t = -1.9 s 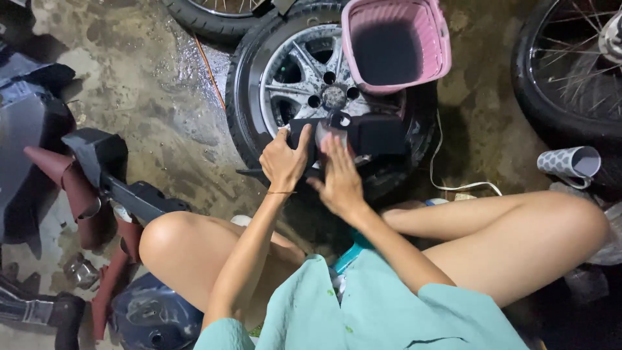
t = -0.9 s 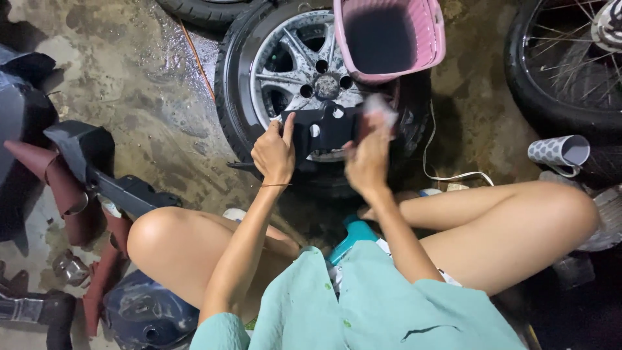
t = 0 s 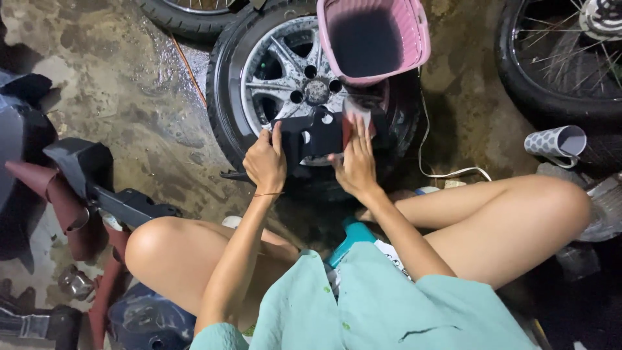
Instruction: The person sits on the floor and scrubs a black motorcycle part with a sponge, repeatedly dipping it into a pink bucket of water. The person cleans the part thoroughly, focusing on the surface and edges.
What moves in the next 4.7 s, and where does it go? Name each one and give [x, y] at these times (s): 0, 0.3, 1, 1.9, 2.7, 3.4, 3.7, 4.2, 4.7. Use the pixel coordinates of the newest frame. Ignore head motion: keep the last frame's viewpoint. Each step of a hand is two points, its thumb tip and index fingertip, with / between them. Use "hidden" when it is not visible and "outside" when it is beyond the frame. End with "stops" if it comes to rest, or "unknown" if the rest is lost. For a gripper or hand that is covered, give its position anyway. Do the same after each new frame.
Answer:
folded red and grey sandpaper: [357, 119] [355, 124] [364, 125] [357, 132] [375, 126] [384, 125] [396, 129] [392, 126] [391, 124]
left hand: [280, 126]/[272, 146] [279, 125]/[272, 145] [279, 121]/[272, 139] [278, 120]/[273, 139] [277, 118]/[272, 137] stops
right hand: [324, 156]/[347, 120] [325, 158]/[345, 124] [338, 153]/[359, 130] [321, 162]/[350, 137] [345, 151]/[373, 128] [354, 141]/[381, 126] [365, 137]/[386, 124] stops

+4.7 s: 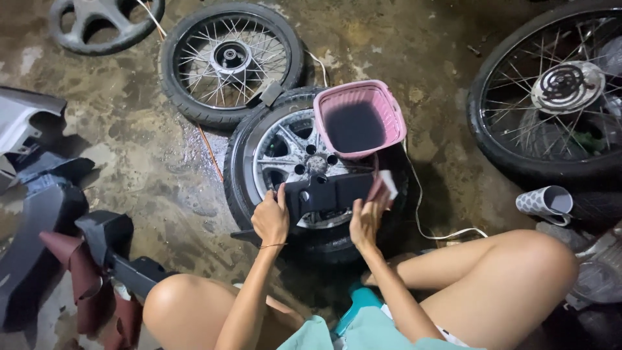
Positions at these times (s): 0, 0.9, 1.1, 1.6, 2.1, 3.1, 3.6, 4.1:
folded red and grey sandpaper: [383, 189] [350, 186] [373, 175] [368, 174] [364, 174] [362, 173] [375, 172] [364, 180]
left hand: [284, 187]/[277, 201] [287, 188]/[279, 204] [287, 189]/[278, 203] [287, 189]/[279, 205] [287, 189]/[278, 204] [289, 192]/[277, 203] [295, 194]/[277, 202] [294, 194]/[278, 203]
right hand: [359, 201]/[380, 188] [326, 206]/[341, 186] [344, 186]/[367, 176] [343, 186]/[361, 180] [361, 185]/[368, 176] [353, 180]/[357, 174] [365, 177]/[371, 173] [349, 180]/[353, 175]

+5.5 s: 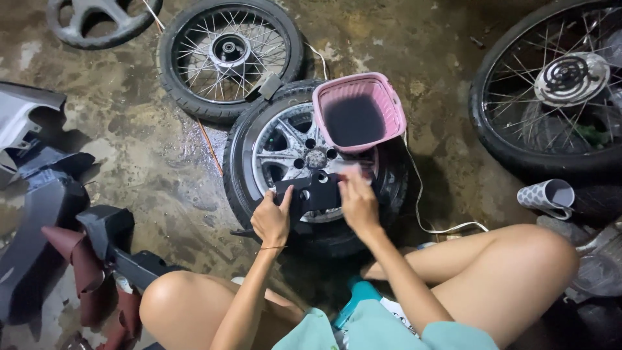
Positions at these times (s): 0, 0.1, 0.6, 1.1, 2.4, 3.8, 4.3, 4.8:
folded red and grey sandpaper: [354, 175] [371, 168] [376, 166] [368, 166] [374, 166] [362, 172] [344, 180] [338, 181]
right hand: [339, 182]/[345, 175] [360, 174]/[366, 168] [364, 171]/[370, 167] [355, 177]/[356, 170] [360, 173]/[365, 170] [349, 180]/[353, 170] [328, 190]/[332, 177] [326, 197]/[329, 180]

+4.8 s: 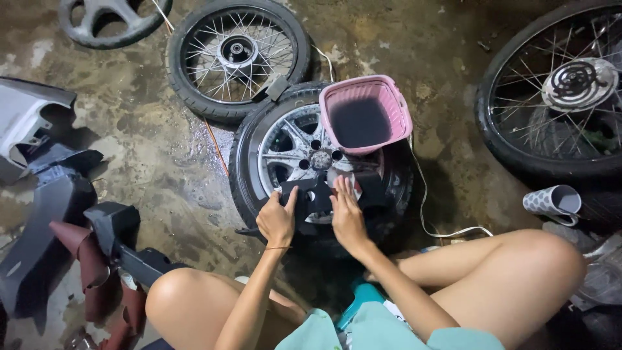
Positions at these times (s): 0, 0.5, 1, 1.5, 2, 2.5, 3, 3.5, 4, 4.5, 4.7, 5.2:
black plastic motorcycle part with holes: [322, 194] [318, 194] [321, 193] [321, 190] [319, 191] [318, 191] [318, 190] [318, 193] [318, 195] [284, 193] [274, 197] [274, 199]
folded red and grey sandpaper: [343, 183] [332, 194] [348, 201] [347, 204] [360, 206] [343, 167] [342, 165] [347, 175] [392, 175] [387, 177] [367, 178] [378, 106]
left hand: [296, 190]/[282, 198] [295, 189]/[281, 197] [296, 188]/[282, 196] [295, 184]/[280, 194] [294, 182]/[280, 195] [293, 182]/[280, 194] [294, 183]/[279, 191] [295, 186]/[280, 194] [293, 190]/[279, 199] [255, 198]/[238, 214] [251, 207]/[234, 222] [242, 206]/[232, 227]
right hand: [331, 198]/[334, 181] [323, 210]/[328, 192] [328, 227]/[342, 207] [321, 235]/[340, 208] [350, 228]/[359, 207] [328, 178]/[340, 165] [326, 170]/[334, 159] [324, 192]/[337, 172] [402, 171]/[387, 183] [404, 169]/[393, 168] [381, 168]/[369, 168] [372, 109]/[372, 96]

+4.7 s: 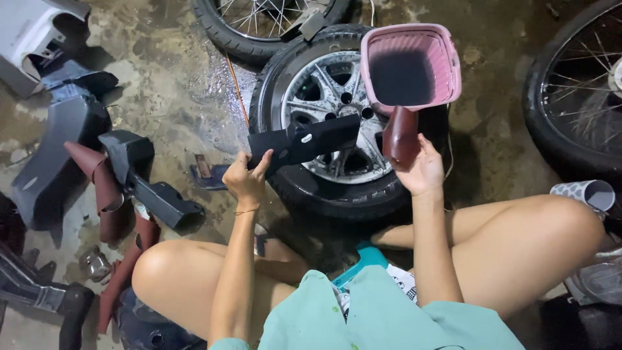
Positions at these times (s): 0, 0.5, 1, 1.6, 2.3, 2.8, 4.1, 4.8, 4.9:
folded red and grey sandpaper: [400, 137] [424, 58] [395, 61] [412, 63] [385, 96] [347, 117] [320, 129] [323, 137] [318, 130]
left hand: [271, 151]/[252, 165] [262, 150]/[249, 170] [265, 145]/[257, 167] [276, 147]/[260, 166] [278, 162]/[263, 177] [271, 157]/[267, 176] [269, 149]/[265, 168] stops
right hand: [419, 128]/[404, 126] [418, 60]/[420, 45] [397, 51]/[393, 48] [419, 67]/[428, 62] [374, 95]/[381, 90] [331, 134]/[336, 114] [303, 149]/[310, 121] [322, 157]/[325, 133] [315, 144]/[317, 121]

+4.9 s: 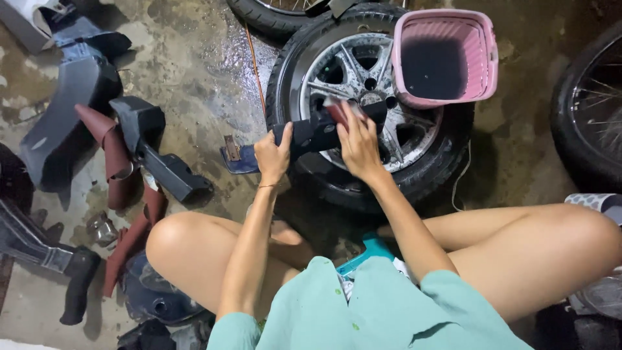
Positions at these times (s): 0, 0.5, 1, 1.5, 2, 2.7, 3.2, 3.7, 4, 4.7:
folded red and grey sandpaper: [342, 113] [341, 107] [344, 111] [345, 122] [351, 101] [344, 105] [380, 104] [392, 104] [375, 106] [366, 106]
right hand: [338, 127]/[343, 103] [336, 120]/[337, 101] [337, 127]/[338, 111] [315, 151]/[341, 119] [341, 120]/[341, 97] [338, 123]/[337, 106] [372, 113]/[374, 96] [384, 115]/[393, 99] [369, 119]/[370, 102] [362, 121]/[363, 104]

